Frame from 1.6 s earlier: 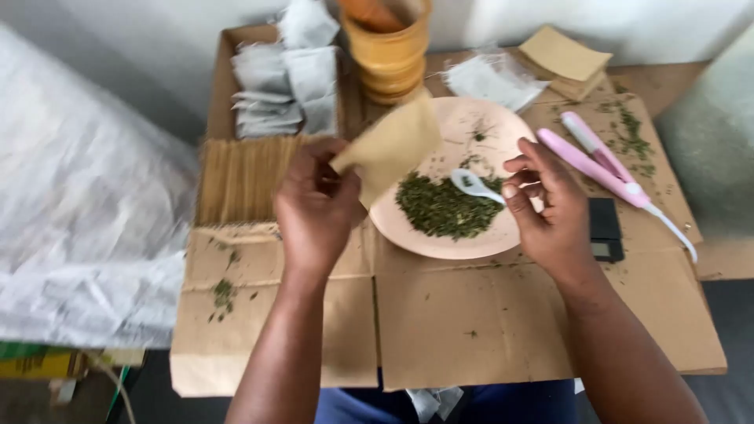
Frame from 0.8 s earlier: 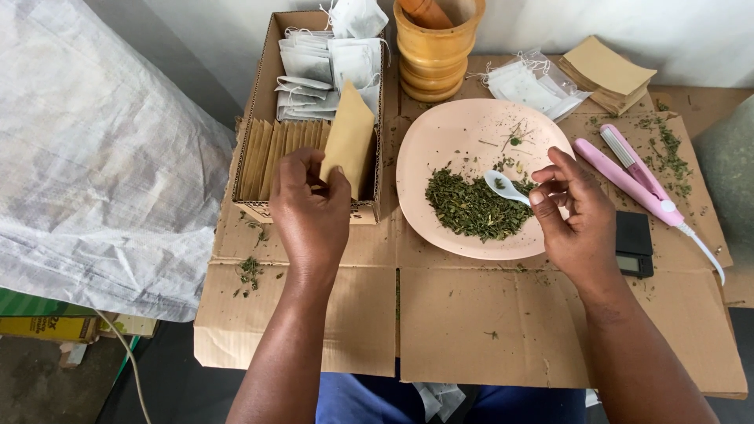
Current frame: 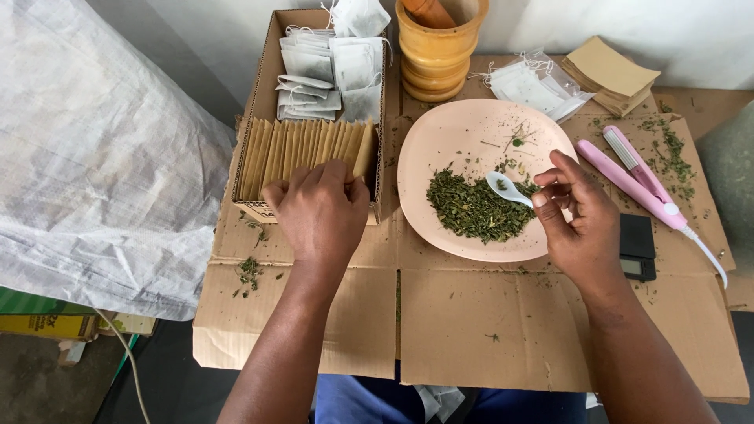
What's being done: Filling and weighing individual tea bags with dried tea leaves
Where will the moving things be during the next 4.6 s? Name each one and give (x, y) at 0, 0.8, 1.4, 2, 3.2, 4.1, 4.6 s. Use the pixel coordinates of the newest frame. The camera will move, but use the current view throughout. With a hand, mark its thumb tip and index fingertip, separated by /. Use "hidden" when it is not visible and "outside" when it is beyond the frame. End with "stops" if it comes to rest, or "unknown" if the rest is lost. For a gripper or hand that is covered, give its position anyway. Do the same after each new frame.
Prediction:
brown paper sachet: (364, 151) hidden hidden hidden (366, 157) (370, 166) (370, 166)
white plastic spoon: (518, 197) (518, 195) (520, 196) (521, 196) (521, 196) (504, 189) (516, 184)
left hand: (347, 182)/(346, 192) (358, 147)/(362, 144) (361, 164)/(372, 141) (355, 171)/(367, 143) (368, 164)/(372, 140) (286, 89)/(302, 84) (293, 124)/(305, 114)
right hand: (537, 196)/(555, 155) (542, 196)/(558, 155) (544, 195)/(562, 154) (546, 195)/(565, 154) (545, 195)/(562, 155) (465, 179)/(464, 143) (504, 189)/(507, 152)

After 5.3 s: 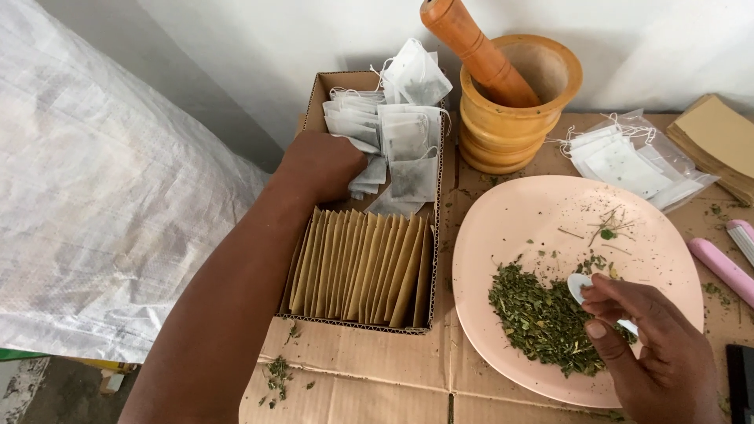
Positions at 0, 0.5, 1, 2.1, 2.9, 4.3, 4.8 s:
white drawstring tea bag: hidden hidden hidden (401, 142) (628, 306) (612, 329) (613, 330)
left hand: (333, 185)/(336, 180) (334, 168)/(336, 163) (336, 164)/(343, 166) (396, 116)/(405, 77) (615, 329)/(564, 237) (616, 340)/(606, 308) (613, 337)/(602, 309)
right hand: (594, 319)/(594, 278) (595, 319)/(597, 275) (593, 317)/(594, 274) (606, 321)/(601, 281) (656, 321)/(695, 267) (645, 331)/(679, 295) (648, 325)/(672, 298)

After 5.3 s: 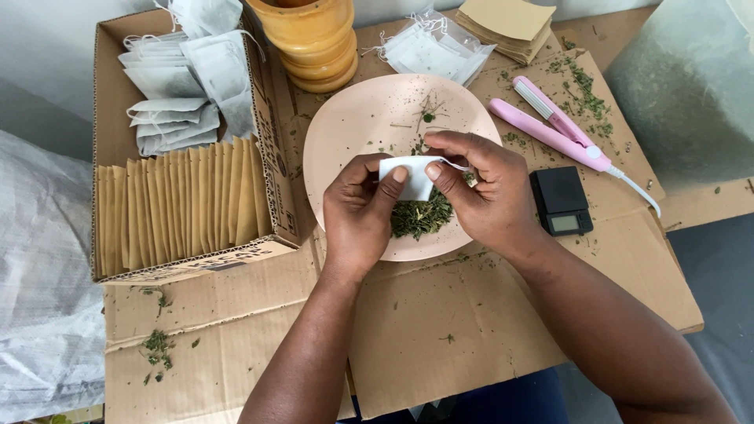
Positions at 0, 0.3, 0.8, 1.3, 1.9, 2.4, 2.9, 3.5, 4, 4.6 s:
right hand: (428, 163)/(429, 137) (508, 135)/(506, 117) (611, 206)/(593, 195) (615, 214)/(588, 211) (624, 209)/(599, 202) (614, 203)/(595, 194) (611, 210)/(591, 192) (598, 207)/(579, 190) (586, 205)/(571, 192) (605, 200)/(569, 191)

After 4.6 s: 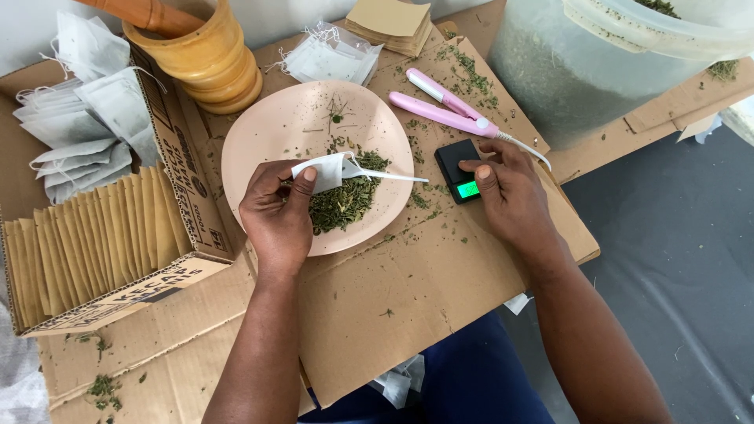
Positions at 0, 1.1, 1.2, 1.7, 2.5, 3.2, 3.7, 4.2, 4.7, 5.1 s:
white drawstring tea bag: (320, 171) (320, 171) (321, 172) (319, 171) (349, 190) (354, 191) (365, 196) (451, 153) (457, 156) (457, 157)
left hand: (308, 165)/(308, 163) (310, 165)/(307, 163) (311, 165)/(308, 163) (309, 165)/(309, 163) (340, 181)/(335, 175) (345, 179)/(340, 175) (356, 188)/(350, 184) (345, 185)/(343, 169) (345, 185)/(343, 170) (331, 179)/(329, 162)
right hand: (483, 159)/(460, 159) (533, 163)/(502, 128) (533, 163)/(503, 128) (532, 161)/(500, 126) (385, 185)/(381, 151) (378, 174)/(373, 171) (376, 178)/(391, 163) (464, 139)/(477, 107) (470, 134)/(483, 121) (518, 128)/(521, 115)

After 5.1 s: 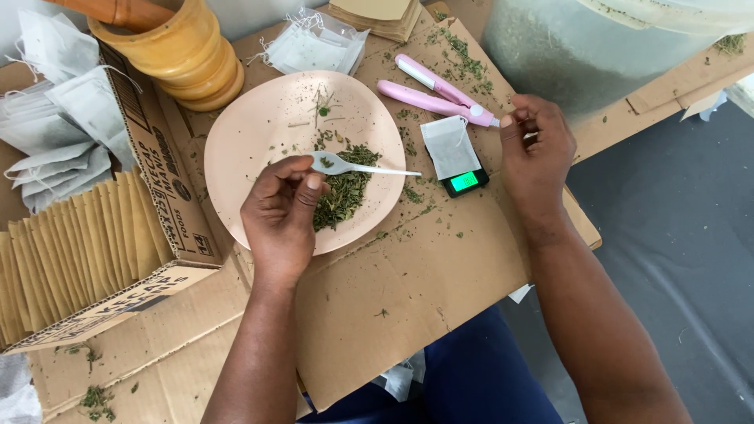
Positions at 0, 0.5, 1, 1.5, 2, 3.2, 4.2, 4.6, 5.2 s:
white plastic spoon: (362, 168) (362, 168) (362, 168) (362, 168) (362, 168) (362, 168) (342, 166) (358, 165) (345, 125)
white drawstring tea bag: (450, 147) (450, 147) (450, 147) (450, 147) (450, 147) (429, 140) (251, 169) (239, 167) (251, 169)
left hand: (315, 178)/(312, 161) (301, 172)/(297, 156) (301, 171)/(297, 156) (302, 172)/(299, 158) (304, 173)/(300, 159) (282, 170)/(273, 153) (234, 162)/(235, 155) (218, 162)/(225, 156) (222, 161)/(235, 159)
right hand: (512, 115)/(516, 101) (514, 115)/(517, 104) (515, 115)/(517, 103) (515, 116)/(517, 103) (514, 116)/(516, 103) (429, 113)/(425, 111) (337, 154)/(335, 144) (364, 171)/(361, 162) (342, 133)/(345, 125)

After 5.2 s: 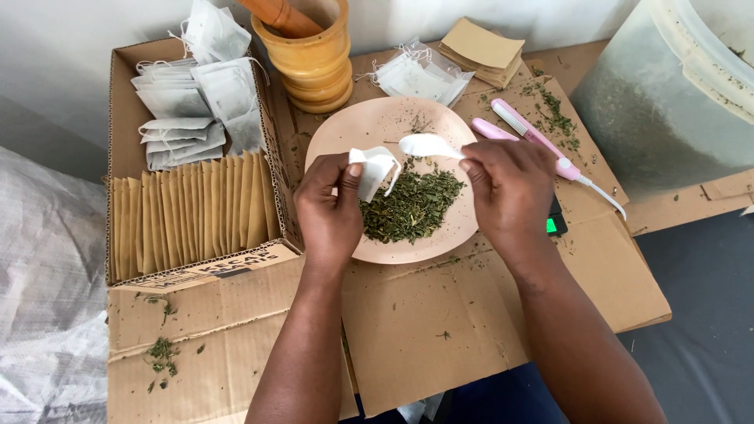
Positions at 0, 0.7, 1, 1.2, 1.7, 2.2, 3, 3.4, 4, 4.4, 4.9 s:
white plastic spoon: (449, 151) (432, 155) (437, 153) (441, 153) (445, 155) (448, 158) (451, 159) (450, 160) (450, 164) stops
white drawstring tea bag: (373, 172) (388, 180) (395, 175) (396, 170) (404, 165) (406, 164) (406, 164) (405, 163) (406, 165) stops
left hand: (350, 160)/(360, 161) (370, 168)/(378, 166) (388, 183)/(380, 142) (389, 191)/(368, 136) (376, 175)/(369, 156) (393, 185)/(381, 148) (392, 184)/(379, 147) (391, 184)/(377, 149) (392, 184)/(378, 148) (394, 185)/(380, 149) (398, 187)/(384, 149)
right hand: (459, 158)/(464, 152) (452, 144)/(447, 149) (454, 146)/(446, 149) (463, 147)/(455, 146) (459, 149)/(452, 148) (458, 153)/(452, 149) (465, 157)/(454, 149) (459, 159)/(451, 149) (461, 166)/(451, 157) stops

